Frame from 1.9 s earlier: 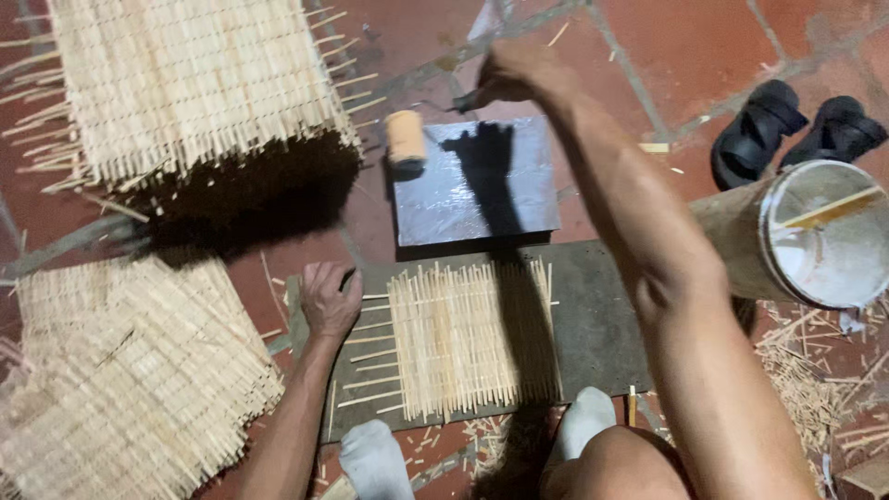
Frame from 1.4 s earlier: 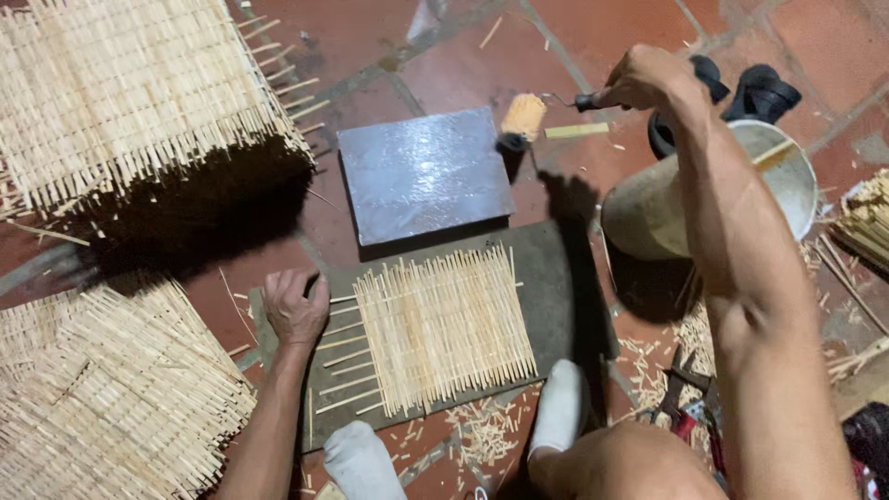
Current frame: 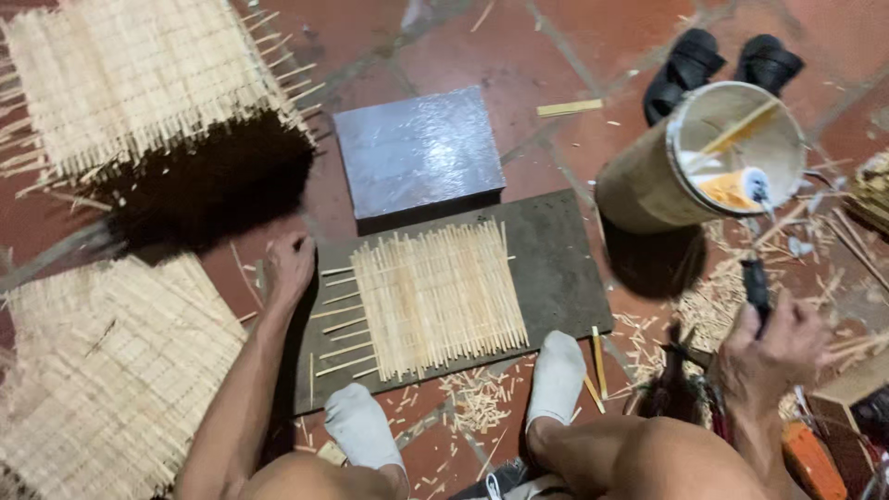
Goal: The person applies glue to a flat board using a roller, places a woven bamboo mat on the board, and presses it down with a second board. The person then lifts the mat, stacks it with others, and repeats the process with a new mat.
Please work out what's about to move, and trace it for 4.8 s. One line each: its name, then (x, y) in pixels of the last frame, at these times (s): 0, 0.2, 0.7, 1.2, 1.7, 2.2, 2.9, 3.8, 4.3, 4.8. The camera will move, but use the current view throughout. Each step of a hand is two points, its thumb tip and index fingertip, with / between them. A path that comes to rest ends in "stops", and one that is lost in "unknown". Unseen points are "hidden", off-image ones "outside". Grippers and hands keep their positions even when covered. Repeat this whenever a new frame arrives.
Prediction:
glue roller with orange head and black handle: (747, 222) (762, 288) stops
rectangular cardboard sheet: (420, 153) (420, 153) (420, 153) (412, 129) (414, 132) (438, 264) (430, 303) stops
left hand: (310, 235)/(308, 235) (318, 191)/(325, 200) (335, 140)/(344, 165) (309, 116)/(336, 140) (272, 126)/(311, 142) (339, 308)/(326, 280) (364, 352)/(354, 331) (357, 355)/(353, 325) (347, 361)/(340, 327) (347, 365)/(341, 326)
right hand: (746, 297)/(766, 285) (624, 210)/(623, 195) (497, 129)/(478, 124) (509, 138)/(493, 121) (540, 157)/(512, 122) (546, 262)/(538, 234) (512, 312)/(519, 283) (547, 316)/(520, 275) (543, 308)/(511, 274) (544, 302)/(512, 276)

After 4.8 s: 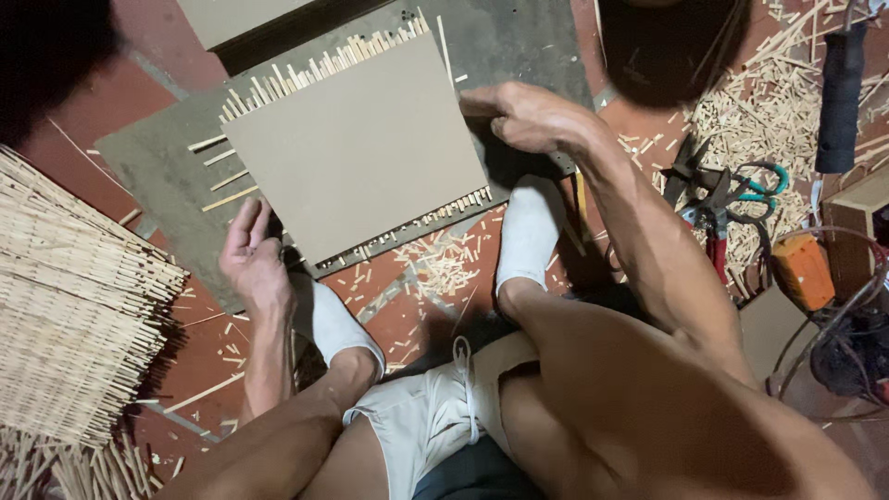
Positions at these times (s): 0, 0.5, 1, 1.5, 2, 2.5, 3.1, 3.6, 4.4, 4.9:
left hand: (273, 247)/(250, 201) (287, 235)/(269, 177) (293, 229)/(264, 157) (301, 233)/(262, 162) (296, 235)/(270, 169) (285, 264)/(271, 198) (281, 268)/(267, 206) (270, 270)/(256, 210) (269, 272)/(252, 211) (285, 269)/(276, 206)
right hand: (508, 131)/(464, 97) (507, 117)/(457, 80) (503, 108)/(464, 78) (506, 114)/(469, 80) (503, 128)/(469, 94) (506, 155)/(466, 103) (499, 136)/(438, 106) (512, 137)/(450, 100) (507, 140)/(457, 116) (514, 139)/(464, 100)

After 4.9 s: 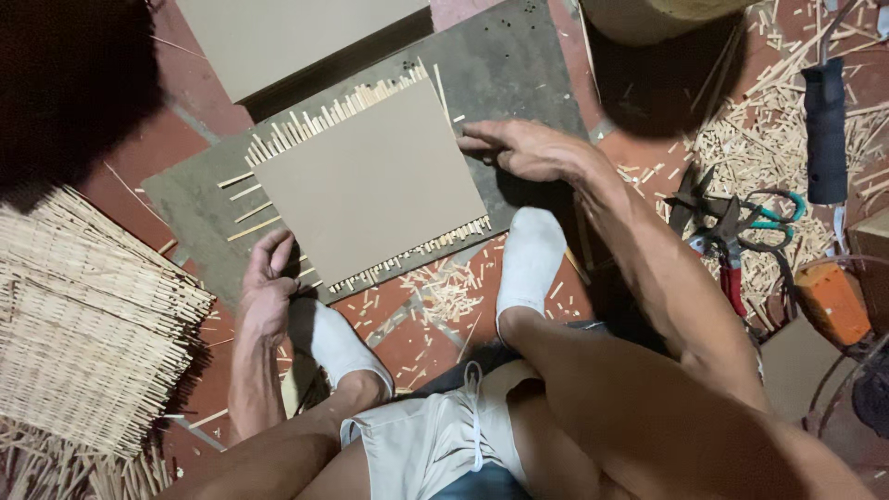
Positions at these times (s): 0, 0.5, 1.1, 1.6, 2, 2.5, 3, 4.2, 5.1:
rectangular cardboard sheet: (371, 181) (368, 178) (374, 165) (385, 163) (376, 166) hidden hidden hidden hidden
woven bamboo mat: (338, 112) (338, 112) (338, 112) (338, 112) (324, 86) (338, 242) (346, 193) stops
left hand: (296, 289)/(289, 231) (301, 286)/(291, 221) (318, 238)/(292, 197) (344, 233)/(317, 204) (332, 236)/(311, 206) (254, 253)/(274, 225) (200, 255)/(238, 213) (362, 251)/(338, 198) (369, 262)/(353, 223)
right hand: (512, 162)/(463, 128) (492, 168)/(468, 125) (466, 134)/(474, 103) (462, 111)/(469, 103) (446, 114)/(442, 106) (438, 233)/(410, 239) (471, 176)/(437, 177) (485, 183)/(447, 170) (430, 137)/(447, 98)

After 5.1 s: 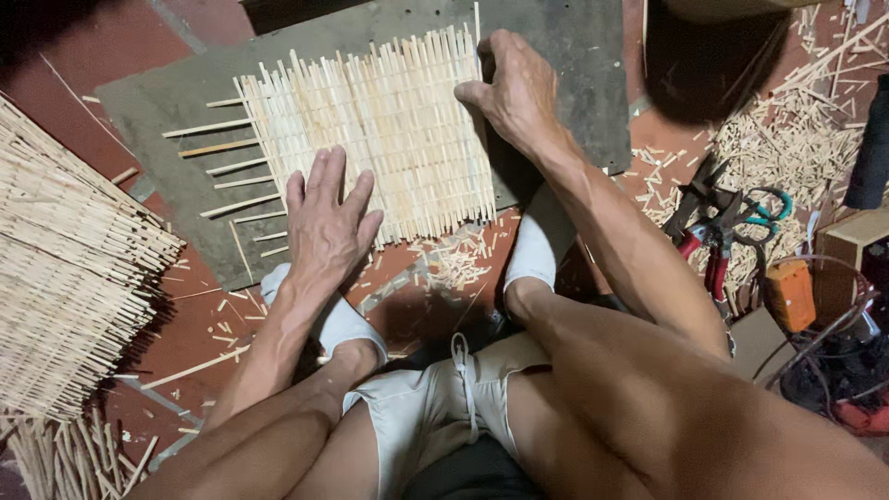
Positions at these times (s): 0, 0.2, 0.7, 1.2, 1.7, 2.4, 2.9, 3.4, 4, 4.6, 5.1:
left hand: (378, 221)/(367, 176) (395, 248)/(366, 176) (399, 243)/(366, 177) (358, 179)/(331, 124) (363, 162)/(332, 106) (314, 81)/(295, 50) (310, 57)/(297, 53) (323, 71)/(295, 30) (379, 134)/(346, 71) (377, 157)/(333, 86) (371, 153)/(330, 85)
right hand: (461, 91)/(486, 50) (460, 92)/(484, 48) (401, 150)/(401, 95) (377, 185)/(369, 115) (390, 155)/(378, 108) (442, 69)/(457, 31) (446, 60)/(467, 40) (439, 49)/outside (386, 123)/(376, 56) (375, 138)/(371, 66) (376, 153)/(378, 79)

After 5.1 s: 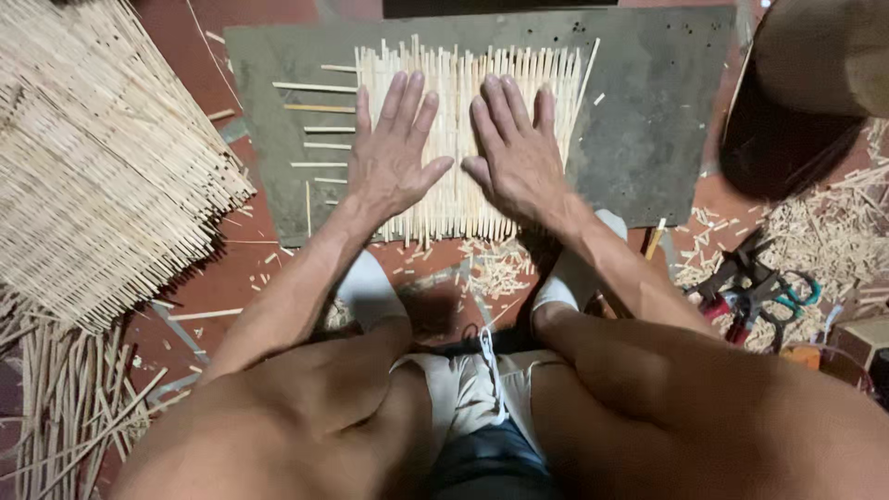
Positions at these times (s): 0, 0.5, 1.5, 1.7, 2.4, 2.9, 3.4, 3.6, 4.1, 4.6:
woven bamboo mat: (463, 143) (463, 143) (462, 149) (464, 147) (473, 29) hidden outside outside outside outside
left hand: (451, 161)/(432, 90) (447, 159)/(429, 91) (424, 168)/(399, 86) (422, 167)/(395, 85) (5, 92)/outside outside outside outside outside outside
right hand: (457, 163)/(477, 96) (555, 140)/(558, 115) (543, 170)/(542, 169) (549, 166)/(550, 168) (669, 33)/(658, 23) unknown

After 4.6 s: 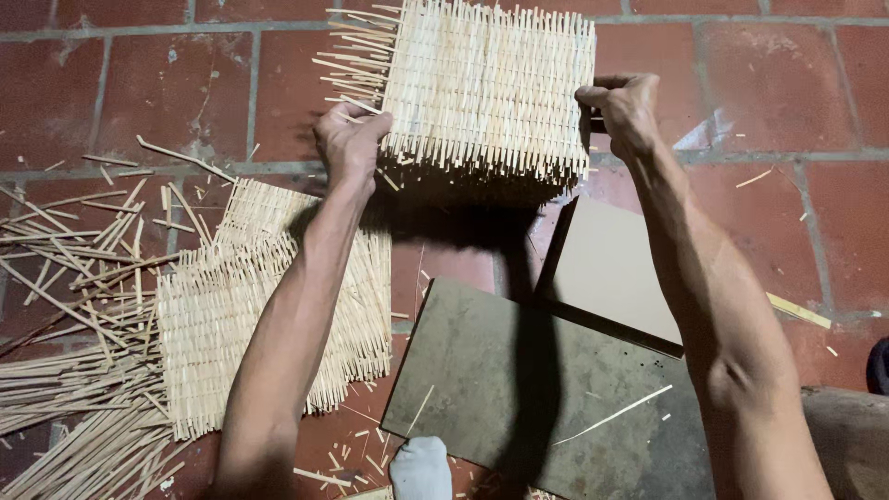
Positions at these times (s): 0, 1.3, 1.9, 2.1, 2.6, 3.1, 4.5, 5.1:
left hand: (389, 118)/(373, 111) (471, 92)/(458, 48) (491, 187)/(476, 146) (506, 393)/(501, 368) (482, 453)/(478, 438) (319, 367)/(303, 353) (206, 395)/(199, 387) (182, 397)/(169, 389)
right hand: (582, 87)/(582, 82) (478, 90)/(498, 46) outside outside outside (639, 495)/(633, 487) (646, 495)/(641, 489) (649, 486)/(644, 482)

